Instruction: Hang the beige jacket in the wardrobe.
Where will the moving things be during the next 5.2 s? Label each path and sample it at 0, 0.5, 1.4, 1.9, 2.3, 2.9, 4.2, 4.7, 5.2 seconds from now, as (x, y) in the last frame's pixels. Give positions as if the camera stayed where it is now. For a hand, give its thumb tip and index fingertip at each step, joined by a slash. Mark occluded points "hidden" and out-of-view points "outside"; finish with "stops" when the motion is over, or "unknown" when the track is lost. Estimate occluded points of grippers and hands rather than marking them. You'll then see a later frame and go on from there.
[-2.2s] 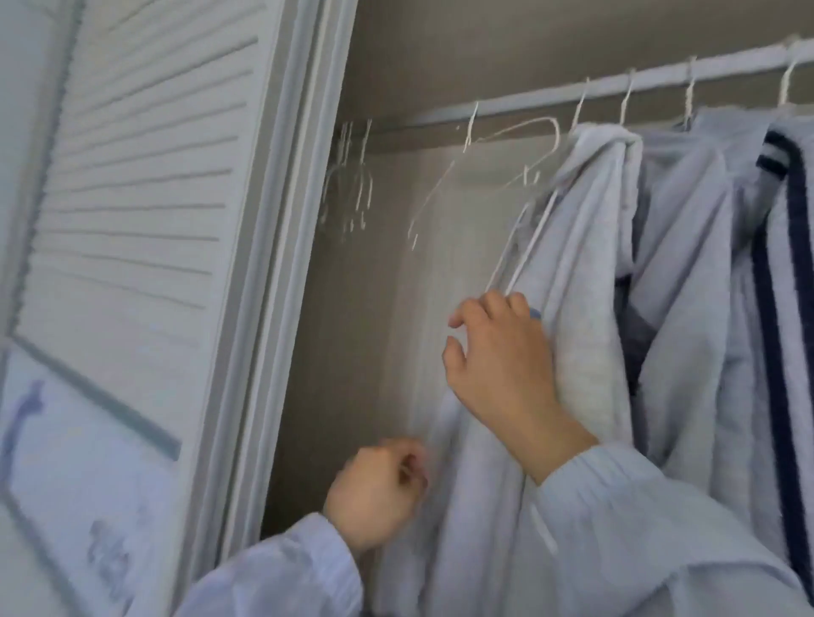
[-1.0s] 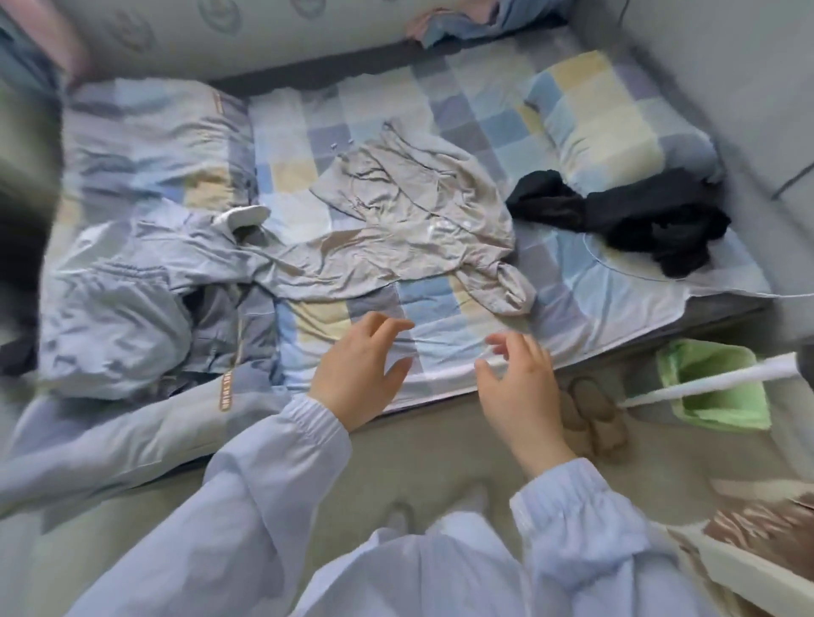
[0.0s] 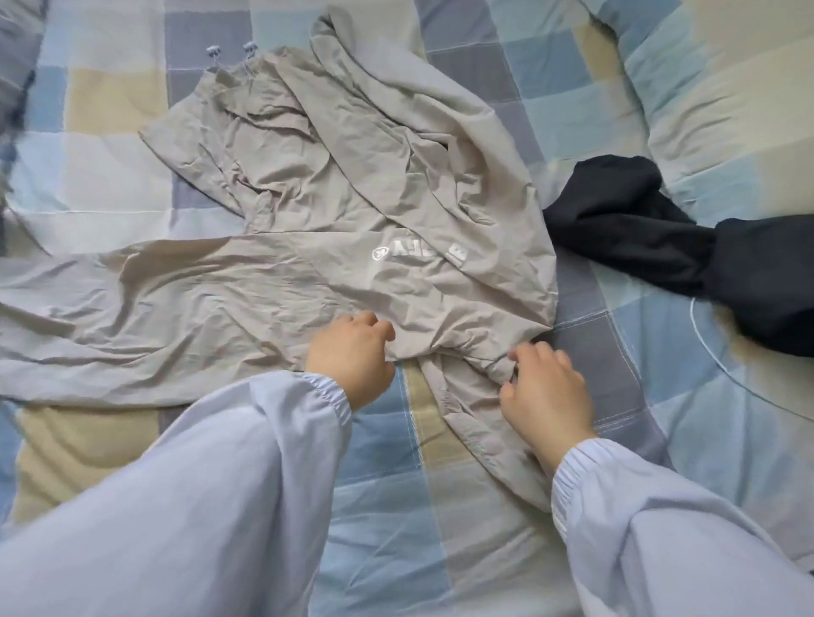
left hand: (388, 352)/(392, 322) (339, 310)/(348, 306) unknown
right hand: (509, 377)/(511, 356) (529, 378)/(524, 398) unknown

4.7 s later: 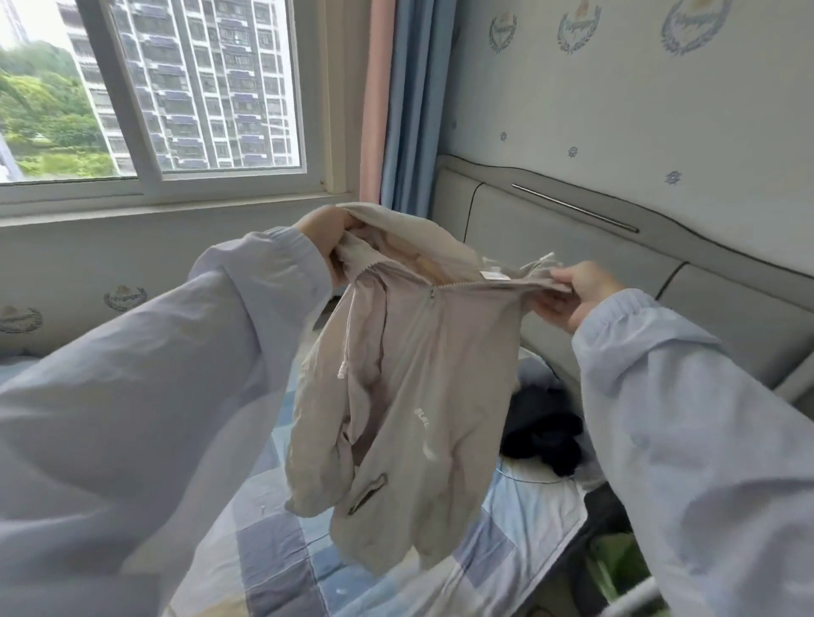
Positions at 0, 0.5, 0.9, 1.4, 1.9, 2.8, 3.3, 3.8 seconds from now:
beige hooded jacket: (413, 388) (517, 520) hidden hidden hidden hidden hidden hidden
left hand: (365, 227)/(380, 228) (520, 295)/(529, 308) unknown
right hand: (546, 271)/(536, 269) outside unknown

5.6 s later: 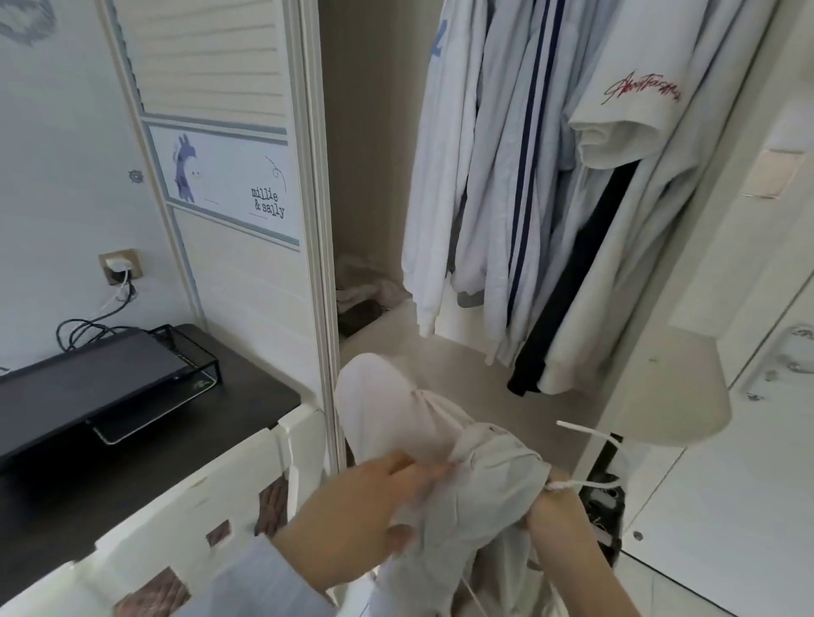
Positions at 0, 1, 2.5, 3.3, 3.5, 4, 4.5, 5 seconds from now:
beige hooded jacket: (452, 496) (352, 549) (433, 548) (445, 503) (453, 503) (444, 494) (416, 517) (435, 510)
white wire hanger: (566, 481) (391, 456) (418, 424) (486, 370) (508, 383) (453, 370) (462, 410) (444, 414)
left hand: (424, 509)/(461, 447) (331, 394)/(343, 411) (367, 434)/(375, 425) (414, 343)/(411, 353) (423, 352)/(428, 359) (376, 343)/(383, 346) (384, 363)/(395, 372) (374, 367)/(382, 375)
right hand: (518, 472)/(495, 476) (396, 551)/(409, 550) (460, 455)/(476, 468) (535, 417)/(534, 404) (531, 373)/(521, 396) (577, 400)/(561, 406) (497, 466)/(495, 439) (484, 418)/(488, 408)

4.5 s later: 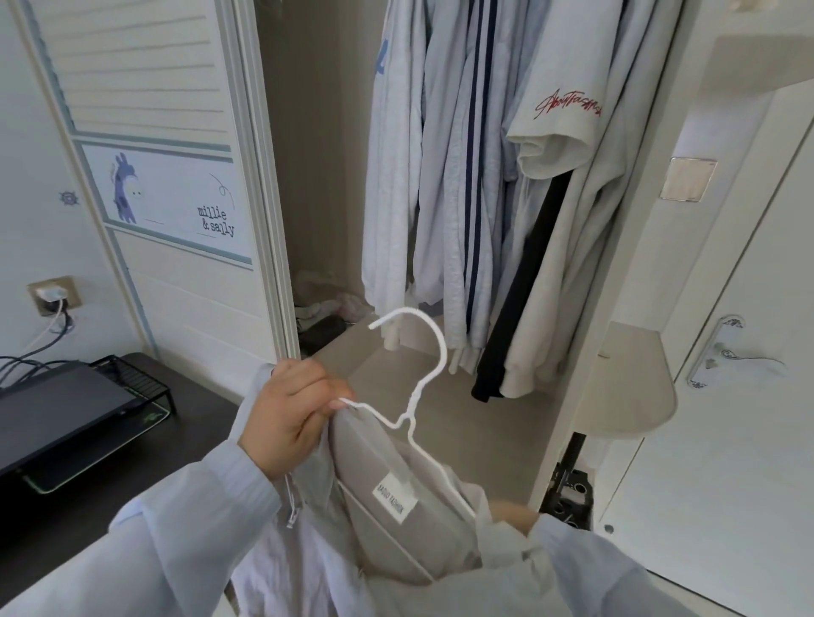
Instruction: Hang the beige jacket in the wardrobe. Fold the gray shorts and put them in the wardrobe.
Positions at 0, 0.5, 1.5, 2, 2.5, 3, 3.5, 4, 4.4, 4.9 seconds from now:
beige hooded jacket: (382, 541) (402, 531) (426, 438) (426, 187) (411, 59) (406, 55) (395, 140) (344, 297) hidden hidden
white wire hanger: (404, 430) (394, 432) (413, 270) (365, 41) outside outside outside hidden hidden hidden
left hand: (337, 383)/(350, 392) (328, 388)/(339, 396) (359, 266)/(372, 275) (354, 110)/(348, 92) outside outside (351, 45)/(351, 35) (72, 368)/(63, 352) unknown
right hand: (458, 480)/(457, 452) (445, 431)/(448, 421) (489, 329)/(481, 345) (402, 54)/(424, 67) outside outside outside (117, 299)/(106, 279) unknown

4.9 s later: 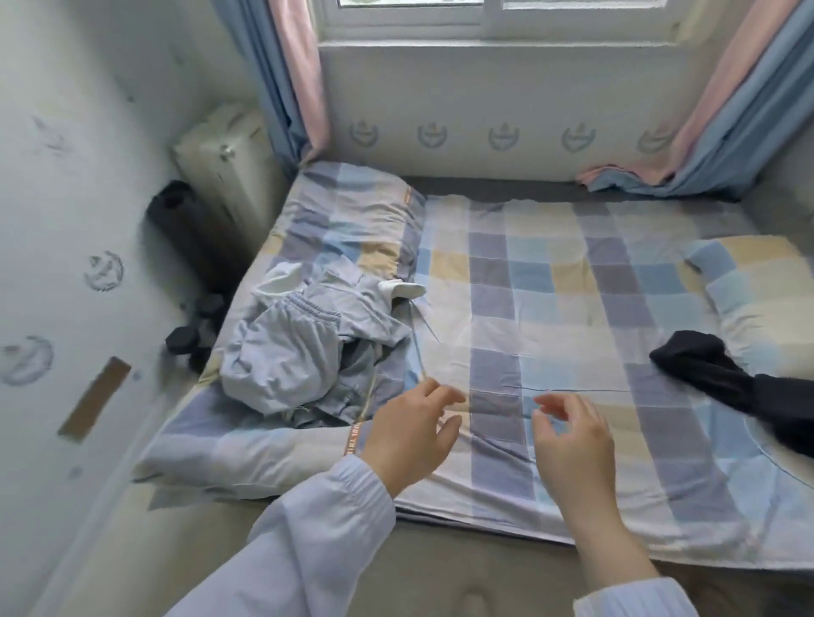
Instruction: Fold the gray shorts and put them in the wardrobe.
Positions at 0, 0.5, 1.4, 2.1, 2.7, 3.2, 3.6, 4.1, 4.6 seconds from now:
gray drawstring shorts: (286, 352) (286, 352) (274, 336) (292, 242) (515, 201) (574, 261) (564, 315) (531, 359) (525, 384)
left hand: (459, 411)/(464, 396) (357, 345)/(360, 343) (329, 328)/(317, 318) (295, 179)/(297, 180) (482, 78)/(483, 82) (454, 156)/(440, 164) (456, 265)/(446, 270) (470, 292)/(455, 286) (471, 335)/(460, 334)
right hand: (536, 412)/(532, 402) (410, 340)/(403, 341) (313, 323)/(313, 321) (351, 234)/(361, 231) (634, 236)/(618, 236) (684, 206)/(673, 210) (710, 307)/(707, 309) (592, 303)/(593, 308) (592, 345)/(591, 350)

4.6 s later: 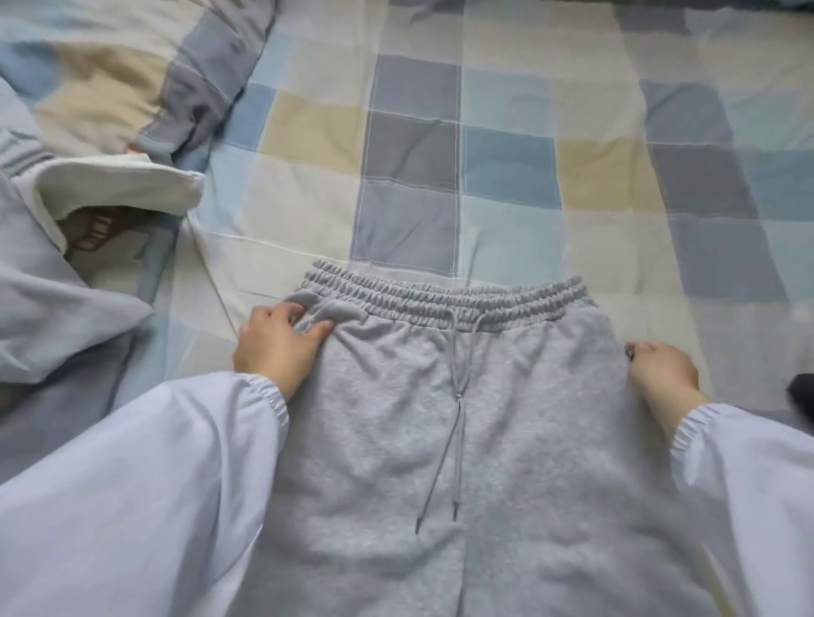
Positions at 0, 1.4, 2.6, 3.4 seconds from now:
gray drawstring shorts: (458, 452) (426, 493) (417, 518) (437, 533)
left hand: (326, 318)/(305, 312) outside outside outside
right hand: (635, 347)/(626, 354) outside outside outside

